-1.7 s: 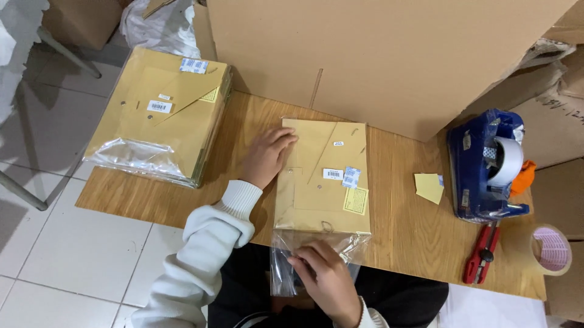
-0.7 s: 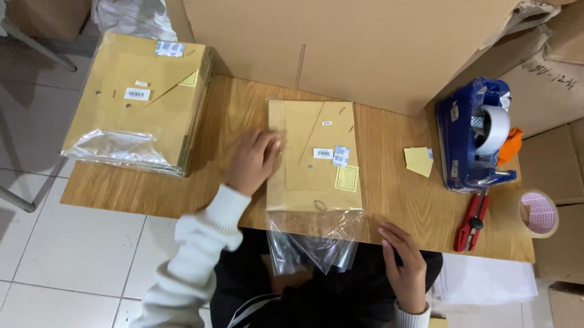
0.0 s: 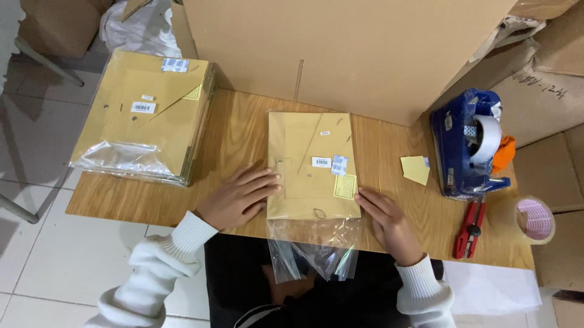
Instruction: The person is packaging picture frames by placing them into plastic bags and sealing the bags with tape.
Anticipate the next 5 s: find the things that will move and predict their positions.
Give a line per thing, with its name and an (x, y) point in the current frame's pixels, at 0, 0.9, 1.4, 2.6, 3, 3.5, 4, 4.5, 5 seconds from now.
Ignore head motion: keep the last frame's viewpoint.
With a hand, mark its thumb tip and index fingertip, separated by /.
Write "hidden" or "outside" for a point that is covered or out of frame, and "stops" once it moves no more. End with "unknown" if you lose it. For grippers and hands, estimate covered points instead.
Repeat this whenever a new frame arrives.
picture frame in clear plastic bag: (313, 173) (329, 183) (337, 195) (340, 164) (347, 165) (349, 167) (350, 169) stops
left hand: (266, 202)/(278, 190) (276, 213)/(291, 193) (272, 199)/(288, 180) (301, 114)/(303, 132) (304, 148)/(277, 112) (309, 159)/(310, 133) (314, 165)/(322, 144) (329, 174)/(327, 152) (321, 172)/(330, 159)
right hand: (376, 212)/(355, 197) (360, 220)/(378, 179) (372, 217)/(383, 189) (409, 132)/(425, 122) (413, 157)/(455, 136) (411, 165)/(453, 142) (405, 167)/(450, 142) (403, 170)/(446, 141) (405, 176)/(453, 143)

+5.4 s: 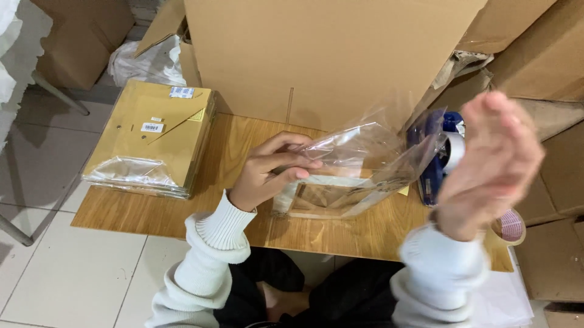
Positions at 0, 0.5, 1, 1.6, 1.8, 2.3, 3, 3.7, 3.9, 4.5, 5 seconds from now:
left hand: (305, 172)/(316, 162) (304, 172)/(315, 160) (303, 174)/(315, 162) (301, 173)/(314, 158) (302, 175)/(316, 161) (304, 179)/(315, 163) (306, 180)/(317, 159) (305, 185)/(318, 156) (306, 191)/(318, 159) (323, 206)/(341, 174) (319, 205)/(343, 171)
right hand: (506, 189)/(495, 125) (363, 151)/(370, 127) (352, 143)/(350, 137) (477, 153)/(464, 130) (430, 180)/(416, 154) (425, 185)/(419, 148) (407, 186)/(403, 165) (391, 194)/(380, 169) (393, 195)/(386, 173) (388, 197)/(369, 158) (398, 208)/(359, 168)

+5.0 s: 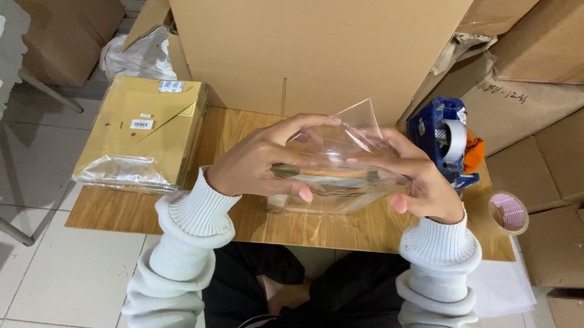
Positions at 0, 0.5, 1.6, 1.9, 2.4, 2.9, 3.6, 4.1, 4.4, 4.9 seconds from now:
picture frame in clear plastic bag: (328, 179) (330, 179) (327, 181) (327, 179) (328, 177) (327, 178) (332, 180) (336, 181) (338, 177) (344, 179)
left hand: (311, 200)/(336, 164) (317, 196)/(340, 152) (323, 192)/(338, 162) (318, 189)/(337, 161) (316, 177)/(329, 164) (318, 161)/(313, 168) (323, 167)/(334, 161) (325, 166)/(316, 118) (323, 149)/(326, 135) (320, 158)/(321, 136)
right hand: (394, 202)/(353, 159) (389, 206)/(351, 153) (411, 183)/(347, 160) (433, 153)/(359, 144) (416, 116)/(366, 114) (369, 136)/(357, 121) (368, 120)/(371, 117) (371, 113)/(379, 91) (385, 128)/(394, 100) (455, 171)/(398, 150)

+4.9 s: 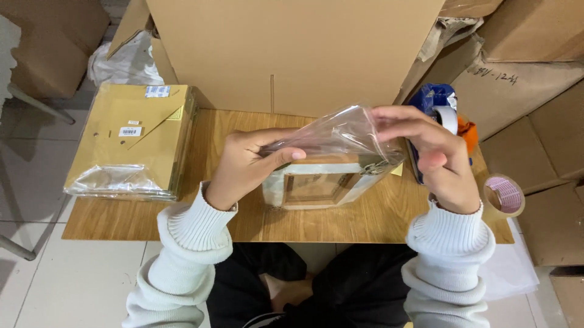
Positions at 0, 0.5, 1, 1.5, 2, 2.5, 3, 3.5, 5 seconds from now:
picture frame in clear plastic bag: (325, 174) (321, 174) (316, 174) (316, 176) (315, 175) (311, 174) (316, 173) stops
left hand: (301, 154)/(301, 132) (304, 157)/(306, 136) (316, 156)/(317, 126) (331, 143)/(333, 134) (334, 138)/(335, 131) (329, 134)/(332, 125) (333, 120)/(338, 115) (328, 126)/(304, 81) (325, 120)/(321, 95)
right hand: (430, 158)/(377, 141) (377, 172)/(351, 146) (397, 167)/(356, 150) (384, 170)/(342, 145) (382, 163)/(344, 140) (377, 138)/(360, 137) (383, 133)/(387, 125) (373, 116)/(375, 115) (372, 127)/(372, 103)

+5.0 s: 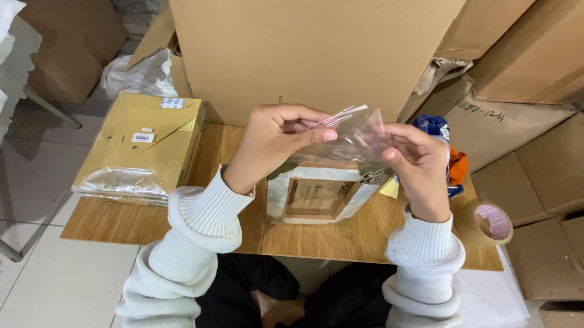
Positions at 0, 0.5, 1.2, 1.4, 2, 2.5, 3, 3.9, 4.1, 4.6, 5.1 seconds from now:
left hand: (336, 136)/(334, 115) (317, 159)/(318, 115) (300, 164)/(300, 148) (302, 163)/(301, 148) (307, 167)/(302, 145) (311, 181)/(308, 165) (308, 178)/(310, 175) (309, 192)/(319, 176) (310, 193)/(324, 172) (317, 200)/(340, 176) (322, 202)/(341, 172)
right hand: (376, 146)/(376, 126) (379, 143)/(375, 148) (378, 175)/(373, 153) (380, 168)/(375, 156) (390, 167)/(390, 152) (395, 181)/(386, 176) (393, 183)/(370, 178) (398, 205)/(362, 192) (388, 211)/(358, 187) (388, 213)/(352, 184) (390, 223)/(351, 191)

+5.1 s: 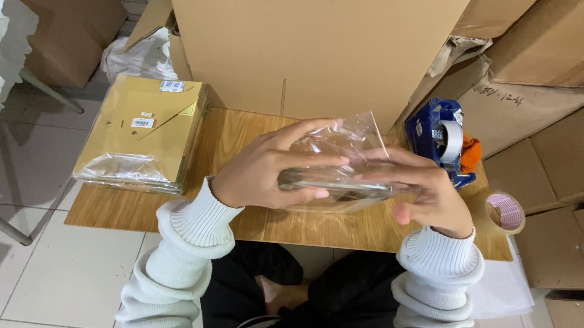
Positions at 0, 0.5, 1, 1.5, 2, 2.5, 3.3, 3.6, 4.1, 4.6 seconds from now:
left hand: (326, 192)/(346, 160) (321, 193)/(341, 160) (322, 157)/(301, 88) (316, 154)/(316, 138) (316, 150)/(318, 141) (328, 145)/(340, 137) (329, 136)/(344, 139) (325, 132)/(340, 135) (326, 133)/(342, 132) (331, 141)/(346, 139)
right hand: (399, 217)/(357, 180) (378, 196)/(373, 182) (383, 178)/(357, 159) (389, 177)/(364, 156) (424, 178)/(356, 160) (419, 171)/(362, 159) (389, 153)/(414, 139) (403, 164)/(408, 132) (413, 148)/(412, 139) (404, 169)/(401, 156)

